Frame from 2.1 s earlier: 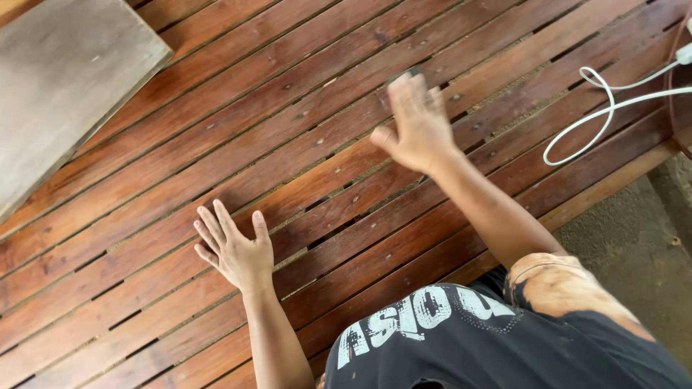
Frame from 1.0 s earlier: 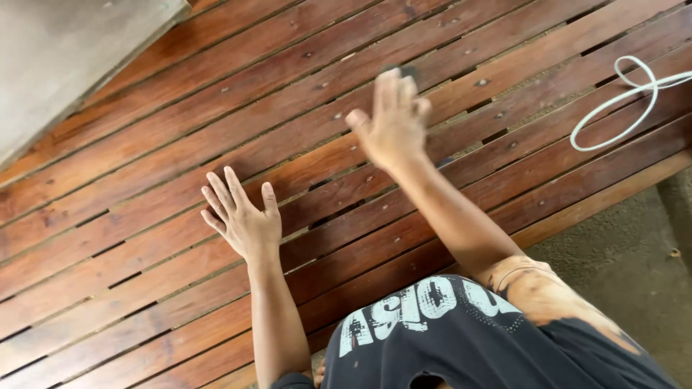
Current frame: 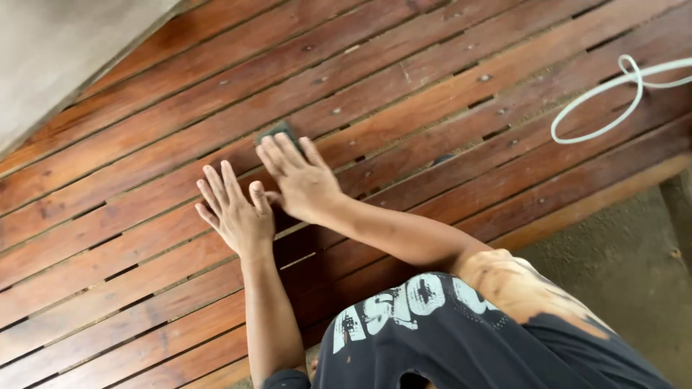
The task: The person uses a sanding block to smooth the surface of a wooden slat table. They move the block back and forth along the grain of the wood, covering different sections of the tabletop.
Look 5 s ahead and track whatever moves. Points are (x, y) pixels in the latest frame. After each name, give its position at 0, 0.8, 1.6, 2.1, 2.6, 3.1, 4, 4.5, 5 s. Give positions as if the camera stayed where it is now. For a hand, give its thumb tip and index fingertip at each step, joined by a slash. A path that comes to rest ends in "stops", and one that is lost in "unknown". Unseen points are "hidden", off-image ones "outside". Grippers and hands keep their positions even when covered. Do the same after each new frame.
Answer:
dark sanding block: (278, 139) (144, 202) (176, 184) (114, 224) (121, 200) (141, 223) (256, 188) (335, 141) (446, 113)
left hand: (258, 181)/(222, 164) (221, 184)/(162, 185) (242, 176)/(197, 170) (170, 193)/(111, 205) (168, 176)/(109, 193) (205, 210)/(135, 207) (315, 198)/(250, 178) (202, 226)/(184, 199) (228, 205)/(226, 184)
right hand: (264, 197)/(259, 150) (361, 133)/(355, 101) (360, 130)/(345, 118) (357, 128)/(344, 117) (354, 129)/(341, 122) (356, 128)/(342, 117) (344, 137)/(333, 133) (328, 197)/(322, 149) (412, 150)/(426, 138)

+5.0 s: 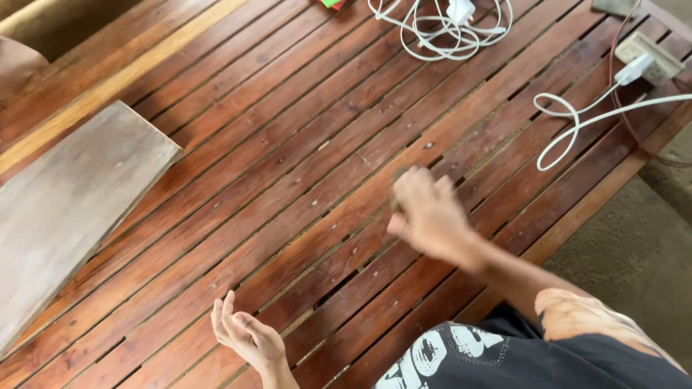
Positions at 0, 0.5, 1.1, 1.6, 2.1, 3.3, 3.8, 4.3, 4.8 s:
dark sanding block: (409, 186) (443, 148) (447, 146) (384, 217) (352, 254) (248, 325) (193, 372) outside outside
left hand: (236, 316)/(234, 295) (280, 295)/(252, 283) (290, 294)/(253, 280) (292, 294)/(253, 281) (357, 283)/(325, 252) (312, 311)/(250, 310) (242, 338)/(191, 346) outside (202, 364)/(145, 388)
right hand: (391, 223)/(399, 210) (421, 172)/(431, 144) (422, 172)/(432, 152) (374, 257)/(369, 219) (365, 267)/(353, 239) (369, 261)/(356, 238) (371, 262)/(357, 240) (371, 263)/(355, 243) (367, 263)/(351, 248)

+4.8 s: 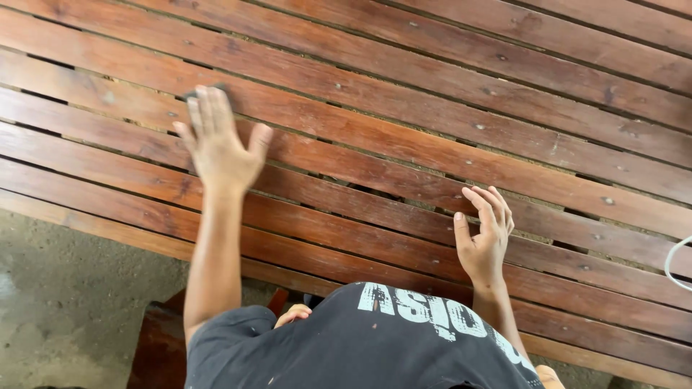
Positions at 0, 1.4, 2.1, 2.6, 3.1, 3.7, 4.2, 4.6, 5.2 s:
dark sanding block: (208, 100) (448, 175) (624, 217) (649, 228) (557, 184) (659, 224) (660, 234) (686, 231) (626, 219)
left hand: (269, 127)/(217, 90) (429, 183)/(442, 150) (441, 171)/(431, 127) (513, 203)/(520, 156) (511, 202)/(516, 161) (513, 207)/(515, 162) (518, 209)/(514, 163) (519, 207)/(521, 163) (511, 206)/(515, 162)
right hand: (457, 214)/(465, 191) (424, 215)/(445, 176) (569, 212)/(626, 210) (591, 215)/(643, 215) (508, 202)/(546, 177) (614, 219)/(653, 214) (607, 223)/(654, 224) (631, 219)/(676, 218) (564, 235)/(607, 213)

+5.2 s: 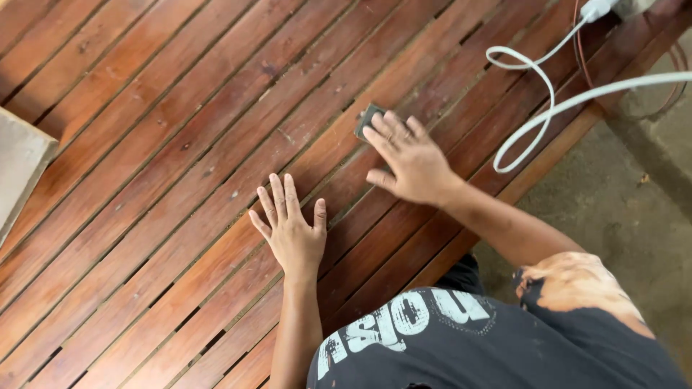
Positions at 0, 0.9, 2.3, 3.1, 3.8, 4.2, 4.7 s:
dark sanding block: (374, 123) hidden (430, 81) (430, 81) (457, 45) (434, 78) (493, 13)
right hand: (368, 176)/(366, 129) outside unknown

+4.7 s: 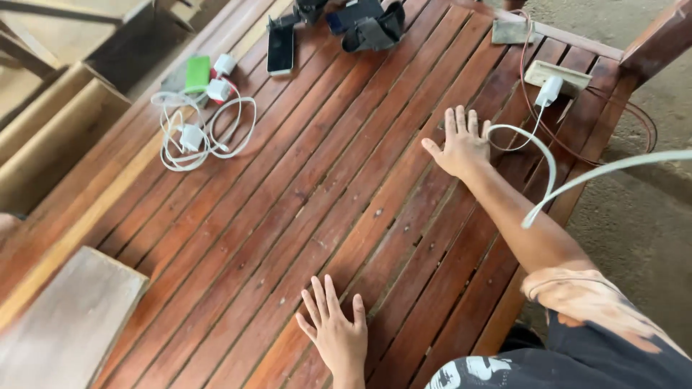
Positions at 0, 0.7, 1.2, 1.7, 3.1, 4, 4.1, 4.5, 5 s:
dark sanding block: (460, 124) (394, 181) (400, 181) (371, 201) (342, 145) (305, 183) (260, 238) (318, 174) (357, 151)
right hand: (414, 145)/(441, 112) (373, 209)/(381, 167) (391, 211)/(394, 168) (364, 235)/(358, 195) (314, 170)/(334, 138) (289, 218)/(294, 184) (266, 269)/(254, 238) (299, 195)/(308, 165) (338, 176)/(344, 150)

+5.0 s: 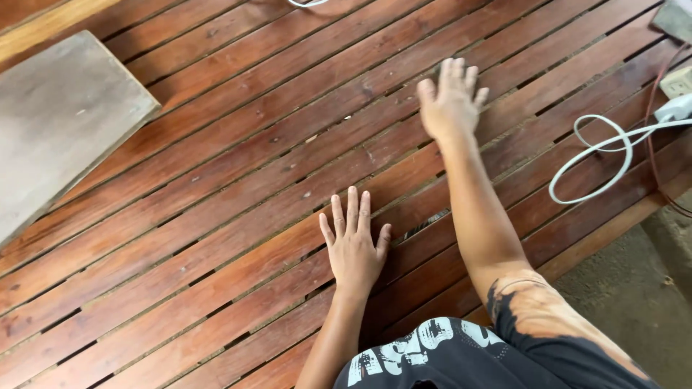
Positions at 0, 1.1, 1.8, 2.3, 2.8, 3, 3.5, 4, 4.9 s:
dark sanding block: (454, 76) (514, 45) (556, 23) (537, 37) (463, 76) (524, 35) (505, 62) (430, 127) (370, 168)
left hand: (389, 228)/(366, 195) (388, 228)/(365, 196) (389, 230)/(365, 197) (384, 232)/(360, 198) (384, 234)/(362, 199) (385, 230)/(362, 195) (389, 229)/(365, 196) (389, 229)/(366, 196) (399, 193)/(368, 155)
right hand: (415, 94)/(433, 68) (475, 55)/(505, 31) (518, 41)/(546, 14) (504, 49)/(529, 25) (450, 94)/(464, 56) (480, 50)/(509, 24) (476, 80)/(501, 52) (418, 155)/(427, 115) (435, 127)/(410, 119)

